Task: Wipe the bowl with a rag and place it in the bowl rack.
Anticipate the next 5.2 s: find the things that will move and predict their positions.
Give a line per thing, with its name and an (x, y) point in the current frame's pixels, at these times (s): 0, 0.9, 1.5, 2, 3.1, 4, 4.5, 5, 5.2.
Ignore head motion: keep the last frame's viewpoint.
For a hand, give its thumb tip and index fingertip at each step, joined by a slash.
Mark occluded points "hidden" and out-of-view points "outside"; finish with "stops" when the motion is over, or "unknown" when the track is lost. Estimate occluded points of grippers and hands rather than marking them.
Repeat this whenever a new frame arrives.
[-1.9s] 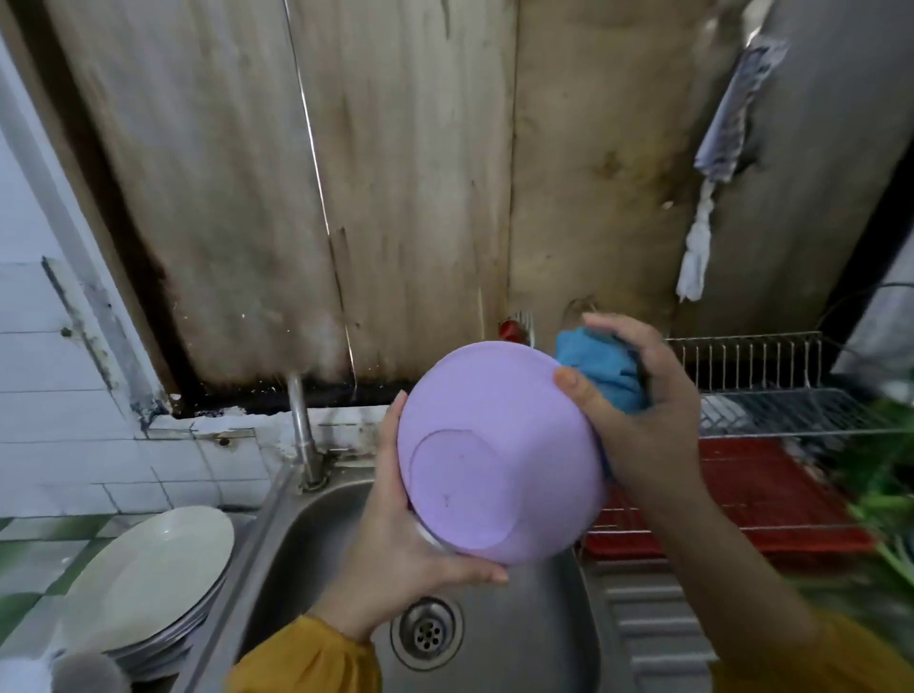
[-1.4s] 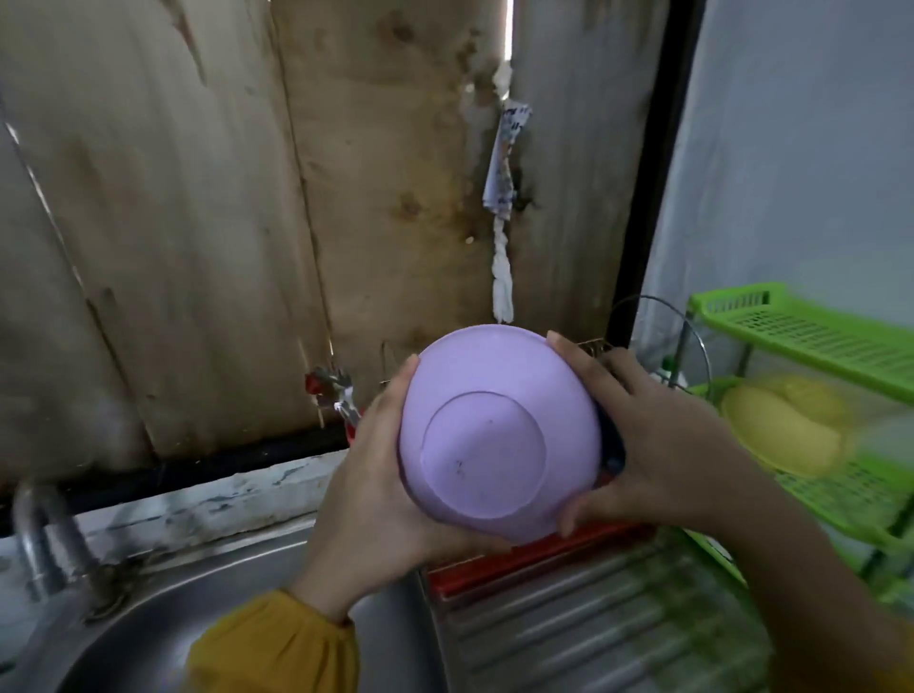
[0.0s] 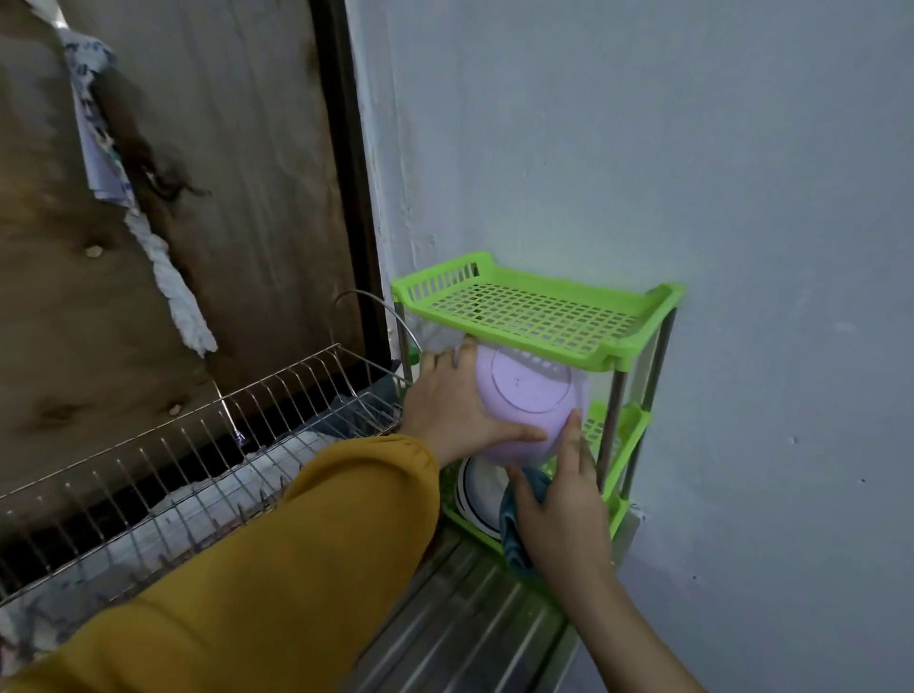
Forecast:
purple plastic bowl: (526, 400) (522, 398) (449, 444) hidden hidden hidden hidden hidden hidden
blue rag: (518, 522) (509, 511) outside hidden hidden hidden hidden hidden hidden
left hand: (541, 434)/(473, 335) (502, 419)/(477, 369) outside unknown
right hand: (512, 463)/(578, 405) (507, 464)/(532, 408) outside unknown

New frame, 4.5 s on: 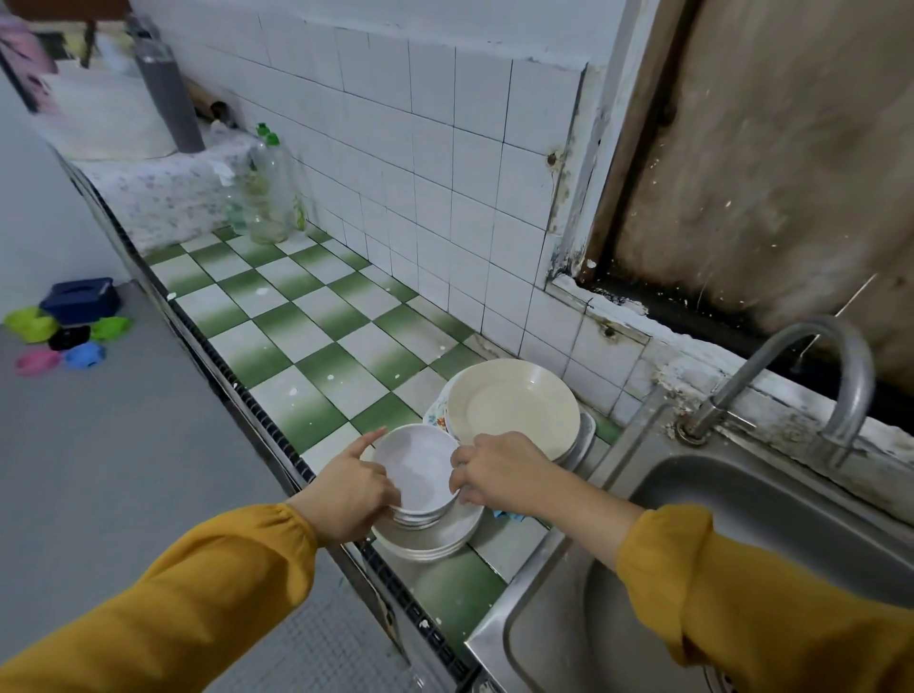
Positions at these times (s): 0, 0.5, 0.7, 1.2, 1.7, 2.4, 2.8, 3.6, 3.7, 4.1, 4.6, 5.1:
blue rag: (507, 514) (500, 506) (500, 504) (499, 478) (701, 528) outside outside outside outside outside outside outside
small white bowl with blue stripes: (416, 469) (419, 479) (420, 481) (425, 466) (659, 477) outside outside outside outside outside outside outside
left hand: (365, 523)/(374, 524) (400, 504)/(430, 457) (405, 502)/(421, 435) (428, 461)/(422, 421) (677, 482)/(667, 425) outside outside outside outside outside outside outside
right hand: (456, 484)/(445, 484) (459, 476)/(449, 461) (461, 464)/(449, 445) (490, 431)/(504, 421) (726, 491)/(711, 439) outside outside outside outside outside outside outside

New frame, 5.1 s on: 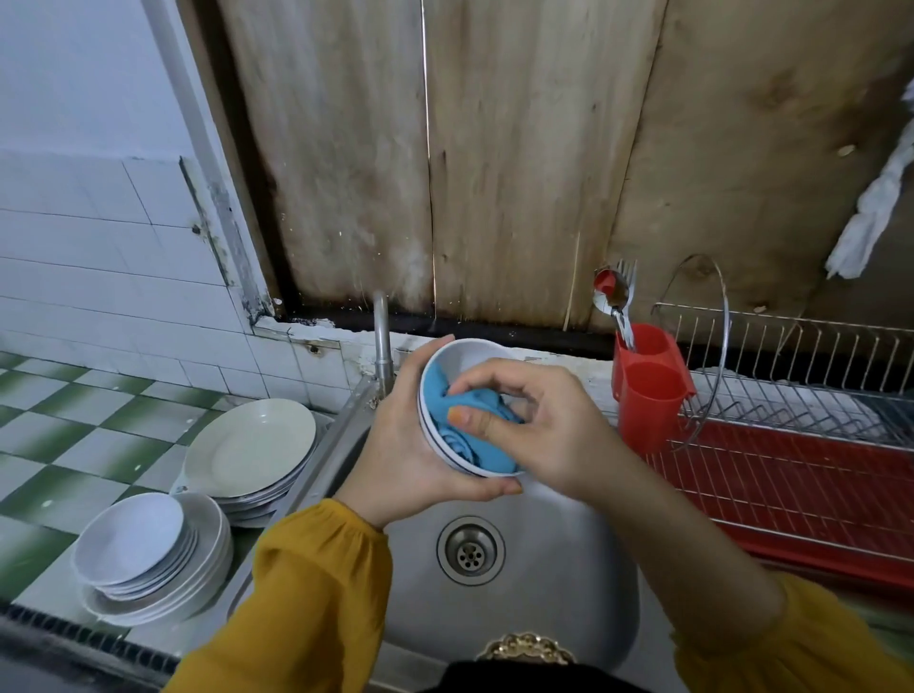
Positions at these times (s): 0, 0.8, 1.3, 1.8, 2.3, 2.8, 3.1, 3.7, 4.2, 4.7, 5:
blue rag: (473, 421) (483, 385) (494, 432) (535, 418) (573, 505) (592, 481) (591, 499) (597, 486) (573, 507) (666, 490) (712, 545)
small white bowl with blue stripes: (476, 409) (483, 412) (473, 416) (519, 434) (530, 478) (576, 502) (554, 491) (550, 485) (544, 499) (531, 525) (606, 534)
left hand: (505, 488)/(459, 353) (506, 479)/(467, 361) (508, 482)/(459, 356) (569, 502)/(506, 383) (604, 558)/(522, 426) (656, 587)/(579, 448) (633, 567)/(551, 434) (614, 560)/(546, 428) (617, 559)/(540, 442) (581, 520)/(490, 460) (598, 489)/(646, 518)
right hand: (443, 421)/(444, 399) (508, 403)/(478, 390) (495, 451)/(484, 429) (524, 415)/(538, 399) (552, 507)/(579, 472) (612, 479)/(592, 469) (563, 475)/(566, 456) (571, 470)/(581, 453) (574, 496)/(546, 499) (650, 466)/(660, 444) (683, 550)/(654, 506)

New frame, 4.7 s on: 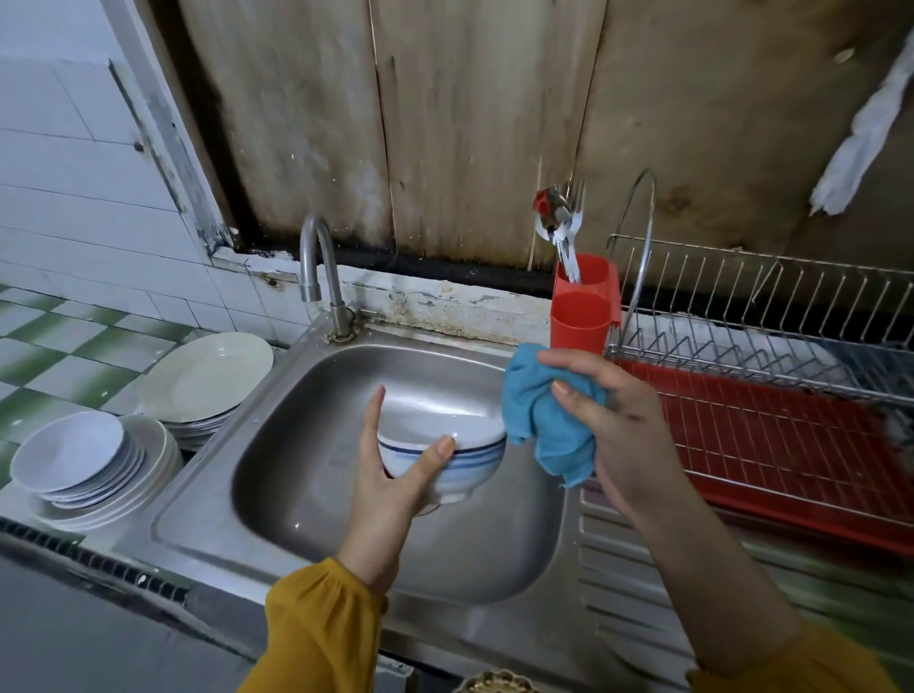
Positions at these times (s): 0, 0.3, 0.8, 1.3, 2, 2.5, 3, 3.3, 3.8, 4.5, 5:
blue rag: (551, 412) (593, 470) (747, 518) (730, 540) (723, 482) (679, 470) (661, 498) (499, 453) (219, 400) (155, 414) (154, 433)
small white bowl with blue stripes: (441, 451) (512, 462) (642, 472) (655, 464) (646, 414) (626, 408) stops
left hand: (468, 441)/(395, 383) (485, 410)/(543, 445) (670, 453)/(682, 501) (655, 442)/(659, 428) (662, 444)/(636, 370) (622, 430)/(605, 367) (642, 464)/(652, 461) (492, 436)/(492, 413) (210, 381)/(197, 351) (82, 504)/(107, 480) (49, 517)/(68, 512)
right hand: (546, 390)/(542, 361) (566, 474)/(538, 429) (678, 520)/(702, 445) (704, 471)/(723, 471) (669, 428)/(684, 389) (627, 407)/(637, 384) (644, 433)/(662, 412) (495, 420)/(526, 375) (211, 377)/(211, 345) (120, 440)/(69, 447) (106, 457)/(105, 458)

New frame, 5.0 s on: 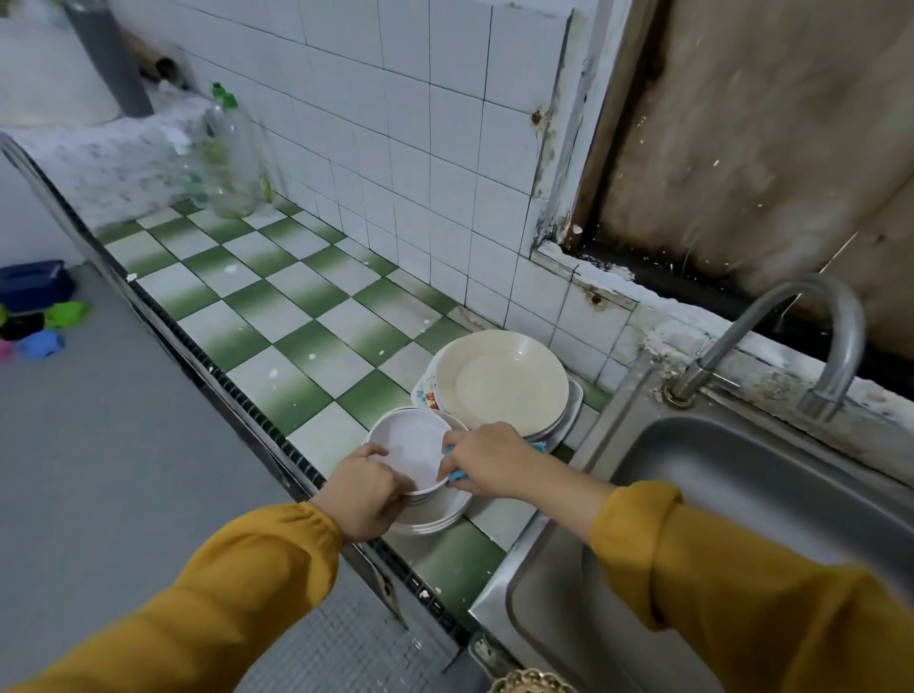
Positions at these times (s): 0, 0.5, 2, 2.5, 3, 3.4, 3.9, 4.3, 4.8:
blue rag: (486, 462) (506, 476) (806, 523) outside outside outside outside outside outside
small white bowl with blue stripes: (413, 449) (420, 468) (712, 513) (907, 612) outside outside outside outside outside
left hand: (384, 518)/(394, 515) (419, 479)/(440, 457) (713, 498)/(715, 454) (907, 573)/(871, 534) outside outside outside outside outside
right hand: (443, 475)/(432, 468) (454, 457)/(440, 436) (801, 472)/(807, 438) outside outside outside outside outside outside

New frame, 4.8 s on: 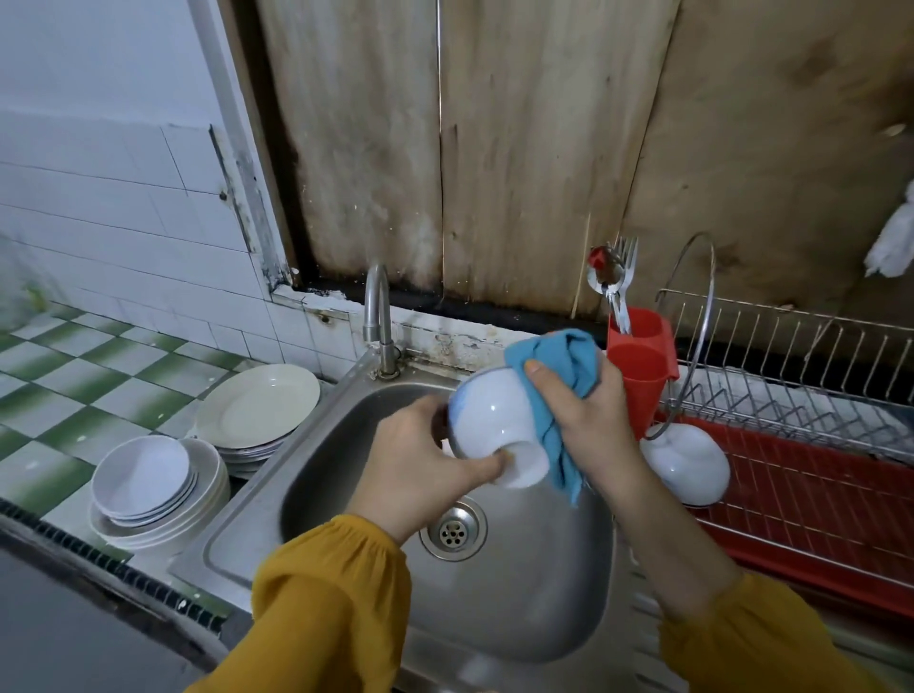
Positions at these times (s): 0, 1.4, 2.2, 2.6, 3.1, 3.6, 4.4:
blue rag: (558, 389) (560, 391) (551, 410) (472, 394) (473, 437) (475, 480) (449, 414)
small white bowl with blue stripes: (500, 426) (491, 419) (461, 426) (471, 423) (461, 430) (450, 446) (438, 424)
left hand: (510, 458)/(474, 390) (533, 464)/(478, 369) (493, 422)/(472, 405) (521, 499)/(438, 345) (496, 505)/(428, 342) (492, 523)/(426, 339) (466, 500)/(415, 356)
right hand: (523, 359)/(531, 346) (532, 362)/(539, 356) (533, 393)/(526, 359) (450, 373)/(458, 353) (448, 436)/(440, 407) (477, 479)/(455, 471) (459, 419)/(421, 389)

